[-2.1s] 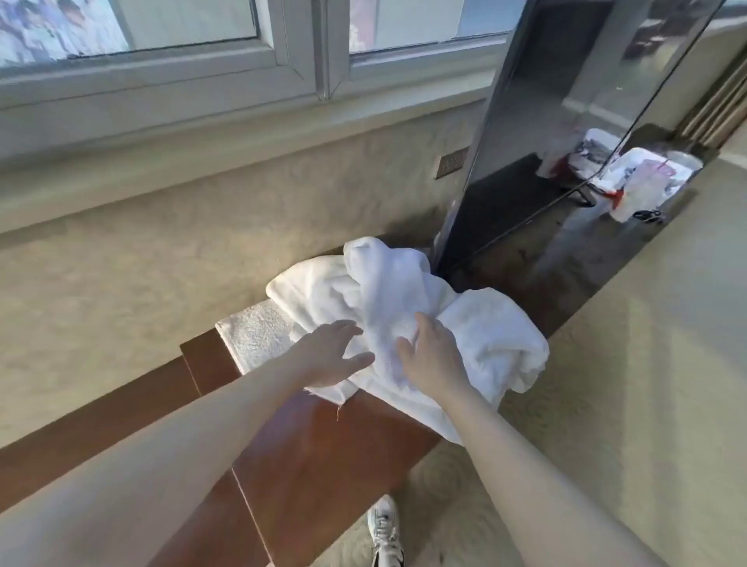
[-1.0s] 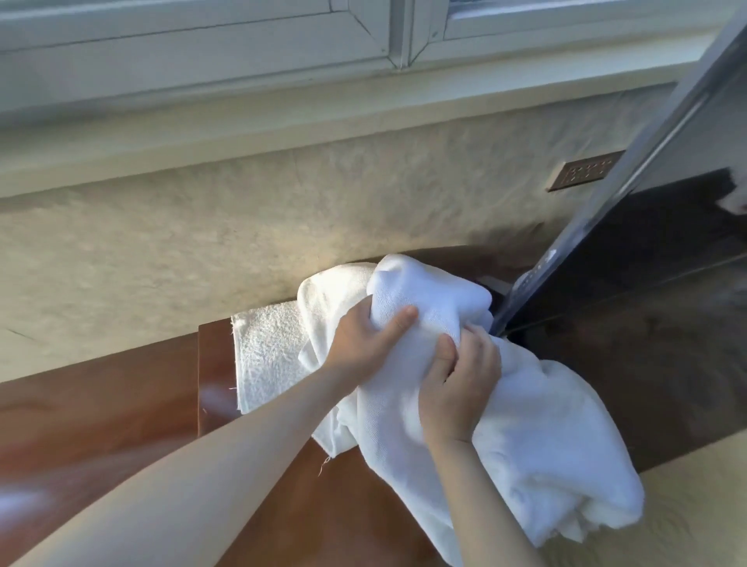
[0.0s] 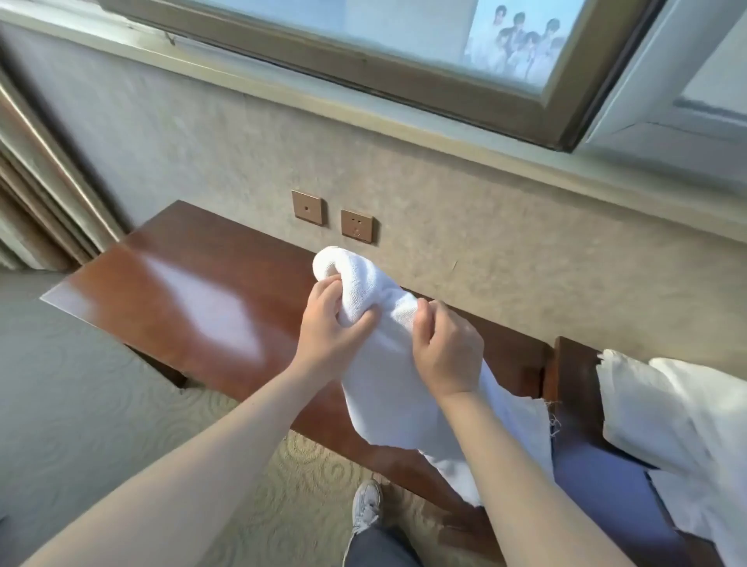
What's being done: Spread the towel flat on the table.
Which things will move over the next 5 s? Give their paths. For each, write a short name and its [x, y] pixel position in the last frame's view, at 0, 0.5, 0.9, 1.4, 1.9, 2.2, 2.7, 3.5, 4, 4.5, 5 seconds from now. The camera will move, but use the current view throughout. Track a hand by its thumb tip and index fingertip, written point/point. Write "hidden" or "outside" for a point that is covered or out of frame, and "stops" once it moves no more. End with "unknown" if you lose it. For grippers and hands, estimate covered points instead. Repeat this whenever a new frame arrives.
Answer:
white towel with frayed edge: [414, 386] [345, 342] [334, 336] [321, 326] [307, 320] [305, 335] [304, 332] [308, 327] [308, 330] stops
left hand: [378, 307]/[361, 304] [277, 315]/[256, 296] [248, 303]/[255, 306] [275, 279]/[277, 289] [244, 277]/[246, 280] [200, 322]/[184, 328] [251, 255]/[251, 284] [251, 262]/[266, 243] [260, 249]/[262, 246] [253, 245]/[264, 244] [230, 319]/[245, 304]
right hand: [430, 295]/[429, 327] [311, 320]/[322, 320] [309, 306]/[323, 309] [271, 278]/[287, 285] [264, 290]/[275, 293] [231, 323]/[251, 312] [217, 345]/[237, 318] [208, 351]/[214, 330] [214, 333]/[225, 311] [216, 330]/[223, 309] [269, 340]/[275, 330]

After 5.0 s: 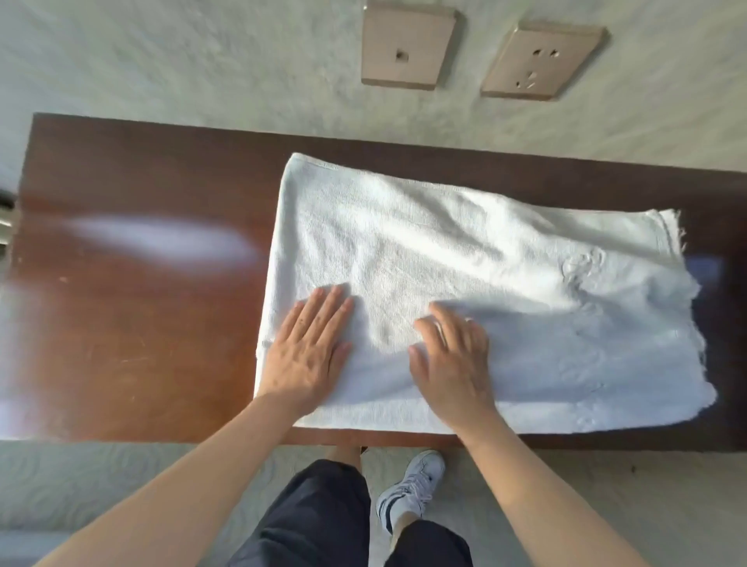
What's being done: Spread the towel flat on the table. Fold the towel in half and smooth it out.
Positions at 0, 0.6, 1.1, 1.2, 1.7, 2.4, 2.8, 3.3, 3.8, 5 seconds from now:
white towel with frayed edge: [479, 306] [479, 306] [479, 306] [479, 306] [507, 322] [499, 326] [489, 317] [477, 315] [496, 311] [496, 311]
left hand: [339, 338]/[343, 299] [476, 353]/[480, 319] [594, 352]/[593, 308] [597, 352]/[594, 307] [609, 361]/[610, 317] [588, 360]/[582, 317] [582, 340]/[575, 289] [569, 339]/[566, 288] [568, 341]/[574, 289] [572, 338]/[565, 283]
right hand: [421, 345]/[421, 326] [539, 355]/[551, 328] [664, 375]/[704, 377] [669, 376]/[715, 389] [709, 380]/[714, 354] [731, 434]/[739, 418] [643, 281]/[644, 268] [645, 225]/[660, 226] [638, 251]/[671, 230] [599, 355]/[618, 316]

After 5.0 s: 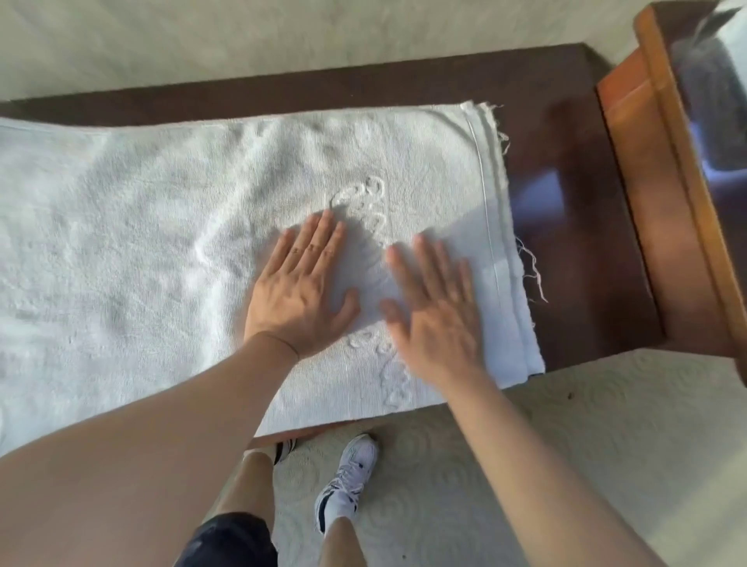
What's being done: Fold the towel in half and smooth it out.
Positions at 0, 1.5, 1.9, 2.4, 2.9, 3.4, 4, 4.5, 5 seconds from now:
left hand: [355, 283]/[331, 219] [242, 209]/[253, 158] [174, 316]/[158, 255] [81, 239]/[62, 182] [112, 381]/[94, 321] [125, 228]/[106, 171] [205, 246]/[202, 188] [336, 214]/[335, 170] [504, 181]/[494, 140]
right hand: [388, 295]/[406, 244] [244, 304]/[274, 246] [246, 302]/[275, 249] [244, 302]/[272, 246] [242, 305]/[269, 246] [247, 308]/[272, 250] [251, 303]/[271, 249] [354, 208]/[360, 171] [483, 267]/[505, 244]

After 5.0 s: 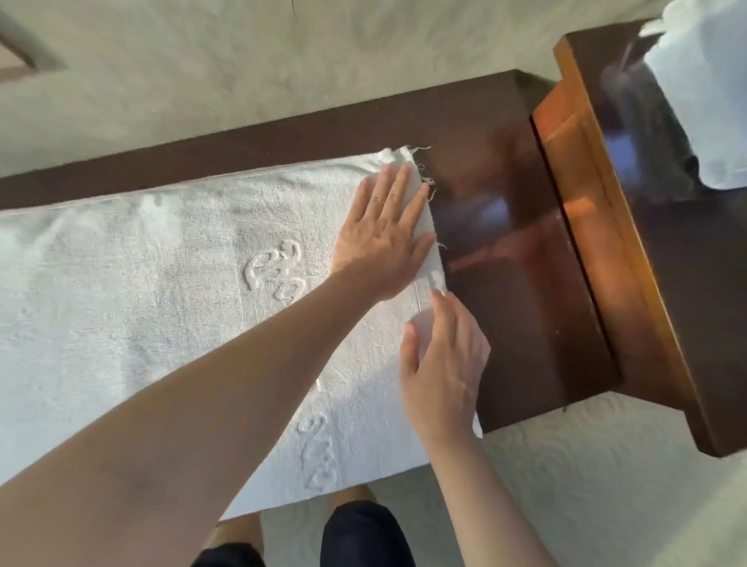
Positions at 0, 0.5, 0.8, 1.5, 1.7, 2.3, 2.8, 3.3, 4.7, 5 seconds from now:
white towel with frayed edge: [187, 351] [155, 363] [92, 374] outside [24, 383] outside outside outside outside outside
left hand: [429, 231]/[419, 185] [386, 225]/[383, 150] [242, 200]/[242, 196] outside outside outside outside outside outside [1, 398]/outside
right hand: [413, 324]/[438, 296] [398, 339]/[410, 354] [201, 388]/[240, 384] outside outside outside outside outside [37, 410]/[42, 363] [78, 359]/[64, 302]

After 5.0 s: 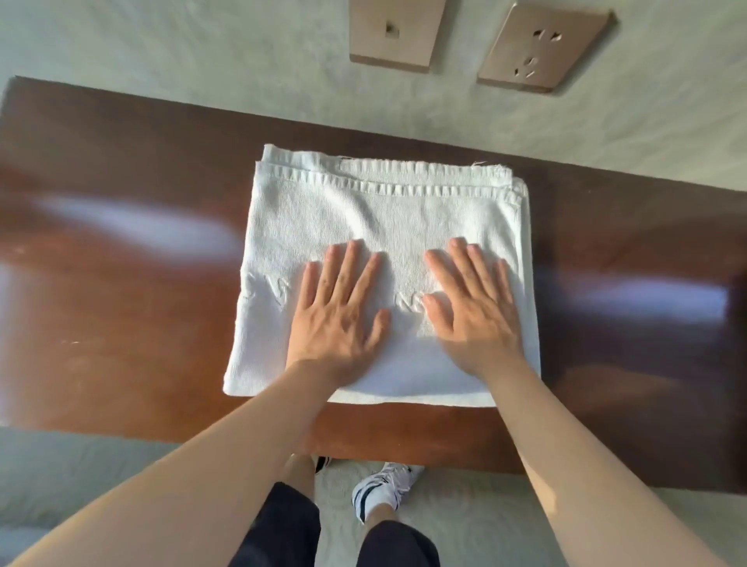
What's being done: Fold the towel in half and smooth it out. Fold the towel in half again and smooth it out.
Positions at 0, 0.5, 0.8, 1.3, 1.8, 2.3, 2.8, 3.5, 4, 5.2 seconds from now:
white towel with frayed edge: [388, 281] [388, 281] [388, 281] [388, 281] [388, 281] [388, 281] [388, 281] [411, 236] [404, 207] [414, 177]
left hand: [384, 303]/[370, 248] [386, 296]/[374, 239] [383, 299]/[369, 242] [383, 299]/[377, 245] [339, 200]/[330, 155] [365, 217]/[367, 174] [327, 382]/[348, 327] [326, 255]/[319, 252] [347, 136]/[306, 158] [306, 112]/[282, 134]
right hand: [433, 296]/[438, 250] [472, 221]/[491, 183] [417, 286]/[429, 240] [410, 326]/[423, 277] [416, 326]/[434, 272] [413, 327]/[431, 274] [393, 337]/[413, 283] [451, 278]/[459, 273] [514, 210]/[516, 198] [519, 128]/[544, 157]

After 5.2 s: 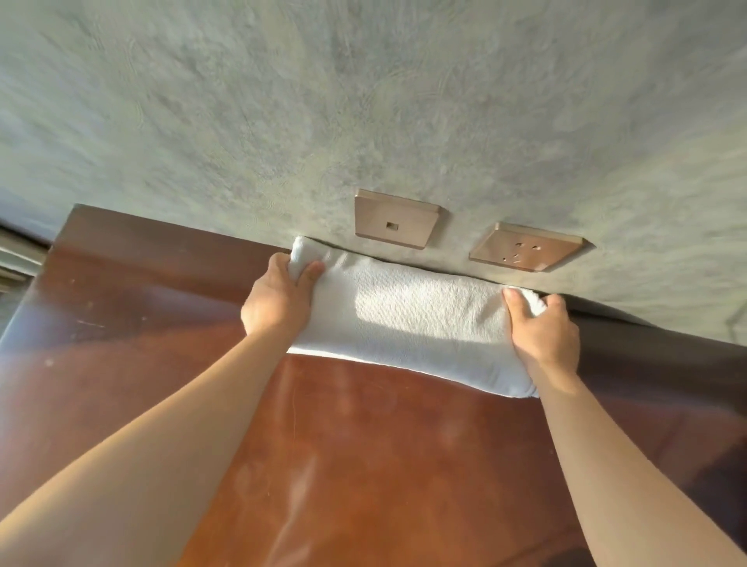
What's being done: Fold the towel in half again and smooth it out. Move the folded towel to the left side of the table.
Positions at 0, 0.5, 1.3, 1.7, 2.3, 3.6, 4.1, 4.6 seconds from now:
white towel with frayed edge: [411, 318] [413, 321] [394, 326] [254, 321] [195, 268] [215, 248] [215, 248] hidden
left hand: [316, 260]/[294, 273] [423, 316]/[428, 275] [295, 275]/[274, 249] [133, 269]/[114, 235] [53, 210]/[54, 225] [181, 402]/[237, 327] outside outside
right hand: [512, 286]/[538, 306] [437, 312]/[441, 286] [487, 325]/[502, 301] [320, 323]/[344, 305] [243, 248]/[264, 244] [165, 427]/[269, 339] unknown

